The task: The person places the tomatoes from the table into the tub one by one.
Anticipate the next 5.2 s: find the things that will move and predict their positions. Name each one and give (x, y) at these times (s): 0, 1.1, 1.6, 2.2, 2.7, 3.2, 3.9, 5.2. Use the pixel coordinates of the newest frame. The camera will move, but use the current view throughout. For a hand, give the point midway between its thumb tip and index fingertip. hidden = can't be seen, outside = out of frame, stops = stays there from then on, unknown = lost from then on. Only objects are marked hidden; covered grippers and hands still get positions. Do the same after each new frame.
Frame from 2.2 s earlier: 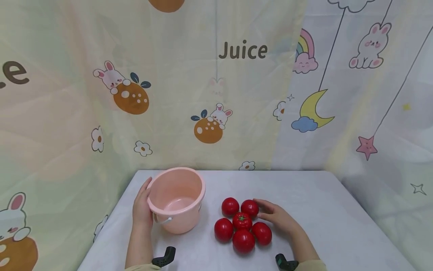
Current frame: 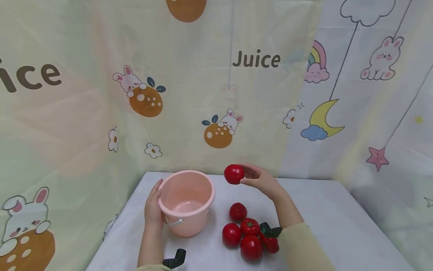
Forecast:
red tomato: (234, 174) (185, 182) (179, 194) (179, 204) (197, 209) stops
right hand: (240, 174) (188, 179) (180, 191) (178, 199) (179, 197) (180, 182) (224, 178) (273, 231)

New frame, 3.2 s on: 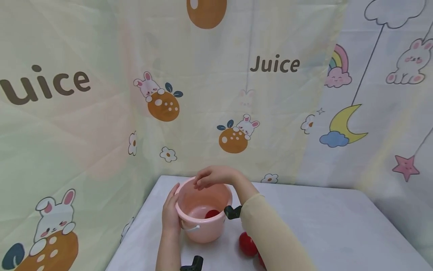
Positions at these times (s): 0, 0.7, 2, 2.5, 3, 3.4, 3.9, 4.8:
red tomato: (290, 253) (290, 253) (290, 253) (290, 253) (291, 251) (291, 251) (293, 245) (281, 205)
right hand: (197, 186) (241, 184) (292, 241) (294, 247) (294, 248) (294, 248) (295, 240) (285, 203)

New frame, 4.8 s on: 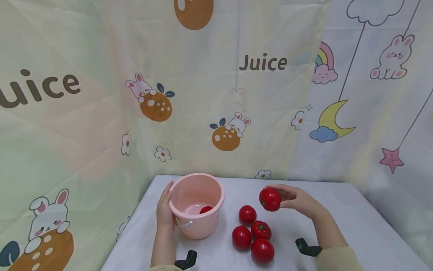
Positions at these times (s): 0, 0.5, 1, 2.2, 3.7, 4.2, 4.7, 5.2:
red tomato: (270, 199) (256, 185) (239, 180) (198, 183) (192, 210) (197, 205) stops
right hand: (274, 197) (260, 184) (242, 178) (199, 181) (187, 202) (185, 199) (191, 189) (211, 181)

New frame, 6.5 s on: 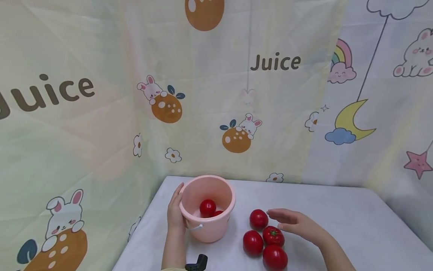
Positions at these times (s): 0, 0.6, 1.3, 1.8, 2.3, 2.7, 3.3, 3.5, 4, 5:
red tomato with green stem: (273, 236) (273, 236) (273, 236) (274, 237) (277, 231) (277, 226) (273, 213) (273, 207) (268, 189) (238, 176)
right hand: (275, 221) (279, 235) (278, 238) (278, 237) (281, 231) (281, 225) (278, 212) (277, 206) (273, 189) (242, 175)

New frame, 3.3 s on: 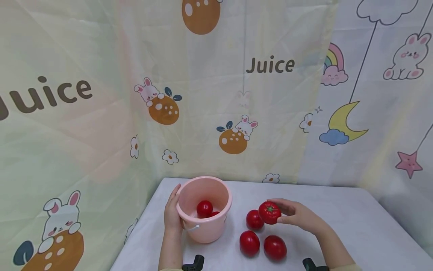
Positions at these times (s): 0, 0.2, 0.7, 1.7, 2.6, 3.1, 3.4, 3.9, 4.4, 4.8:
red tomato with green stem: (269, 212) (269, 206) (264, 189) (235, 177) (207, 180) (200, 190) (198, 195) (196, 200) (198, 216) hidden
right hand: (274, 212) (273, 206) (269, 188) (239, 176) (210, 178) (202, 188) (199, 194) stops

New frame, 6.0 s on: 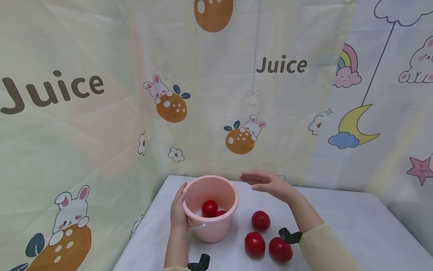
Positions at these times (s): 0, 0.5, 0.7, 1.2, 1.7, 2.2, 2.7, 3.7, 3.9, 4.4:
red tomato: (280, 250) (280, 250) (280, 250) (280, 250) (283, 248) (283, 248) (284, 242) (280, 213) (279, 204) (266, 191)
right hand: (248, 182) (270, 202) (277, 221) (279, 239) (280, 243) (280, 245) (281, 240) (278, 211) (278, 203) (265, 190)

